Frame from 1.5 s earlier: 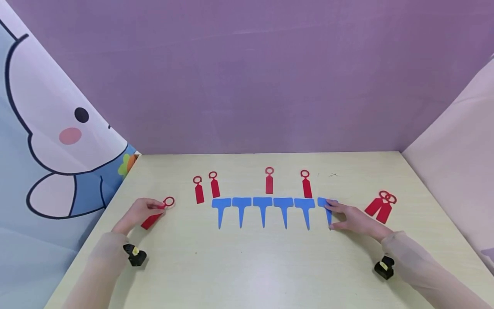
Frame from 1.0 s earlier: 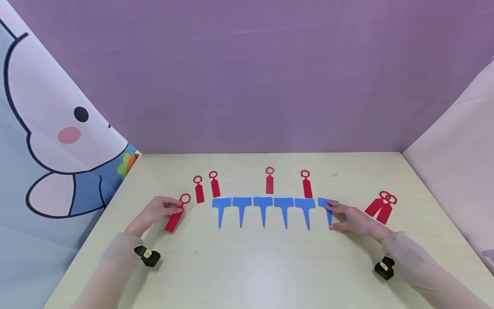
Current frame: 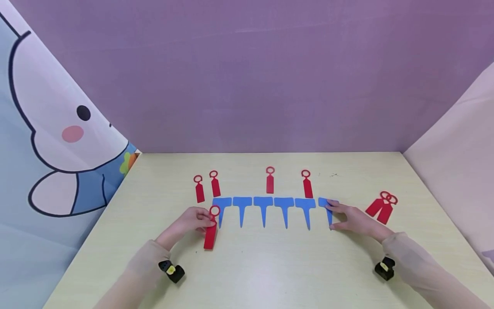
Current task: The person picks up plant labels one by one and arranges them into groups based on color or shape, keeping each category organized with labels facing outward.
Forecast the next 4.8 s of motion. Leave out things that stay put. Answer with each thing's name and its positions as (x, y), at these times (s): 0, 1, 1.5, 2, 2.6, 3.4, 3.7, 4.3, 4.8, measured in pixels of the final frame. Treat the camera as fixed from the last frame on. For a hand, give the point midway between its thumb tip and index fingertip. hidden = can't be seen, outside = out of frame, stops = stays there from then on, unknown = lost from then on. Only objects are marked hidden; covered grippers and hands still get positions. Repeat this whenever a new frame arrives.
red ring-top plant label: (211, 230) (227, 246) (229, 250) (228, 255) stops
left hand: (212, 221) (227, 239) (227, 243) (226, 248) (224, 246) (211, 215) (208, 206) (202, 190) (197, 181)

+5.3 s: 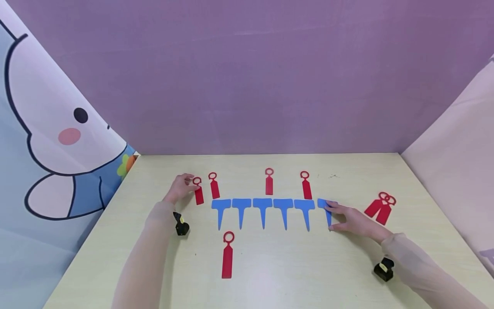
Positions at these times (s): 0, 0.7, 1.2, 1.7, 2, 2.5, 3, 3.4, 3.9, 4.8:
red ring-top plant label: (198, 192) (198, 192) (198, 192) (198, 192) (197, 191) (199, 192) (204, 194) (211, 198) (223, 207) (236, 224)
left hand: (195, 182) (195, 183) (194, 182) (193, 182) (192, 180) (192, 178) (198, 180) (208, 183) (221, 189) (235, 205)

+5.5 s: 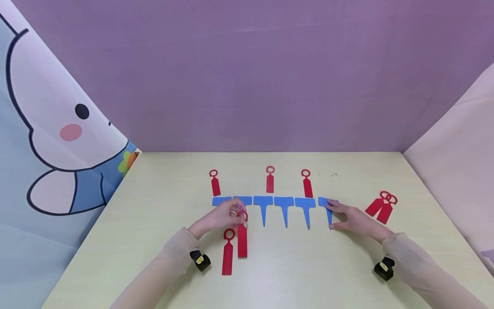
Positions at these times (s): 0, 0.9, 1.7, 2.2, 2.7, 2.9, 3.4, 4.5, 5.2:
red ring-top plant label: (242, 236) (243, 247) (242, 250) stops
left hand: (244, 217) (245, 227) (246, 232) (246, 233) (246, 232) (245, 226) (236, 209) (217, 180) (212, 175)

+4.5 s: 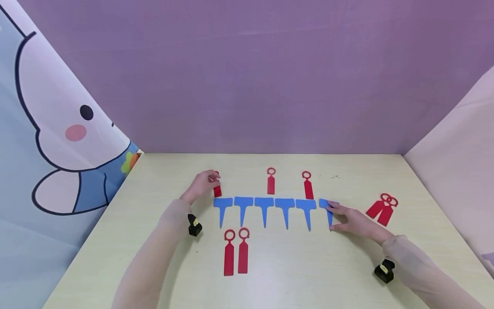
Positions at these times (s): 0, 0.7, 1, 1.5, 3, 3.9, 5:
left hand: (218, 181) (213, 177) (212, 177) (212, 176) (213, 176) (210, 173) (219, 170)

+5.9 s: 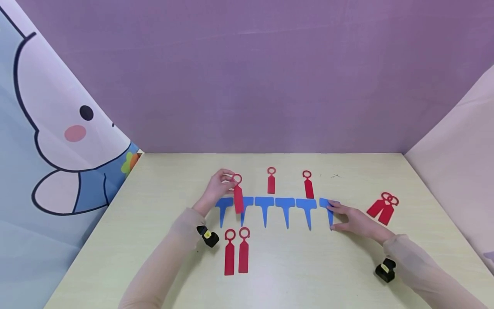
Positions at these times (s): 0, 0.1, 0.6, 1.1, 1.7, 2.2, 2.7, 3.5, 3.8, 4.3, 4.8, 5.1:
red ring-top plant label: (238, 195) (239, 197) (248, 212) (257, 228) (259, 239) (261, 245) (260, 248) (259, 251) stops
left hand: (234, 179) (235, 181) (246, 194) (255, 208) (258, 217) (260, 223) (261, 227) (262, 230) (262, 230) (261, 230) (254, 223) (247, 224)

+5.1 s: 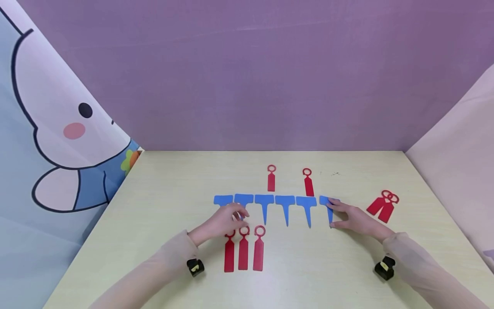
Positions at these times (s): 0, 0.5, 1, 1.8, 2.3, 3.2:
left hand: (247, 222) (235, 229) (231, 245) (230, 253) (228, 254) unknown

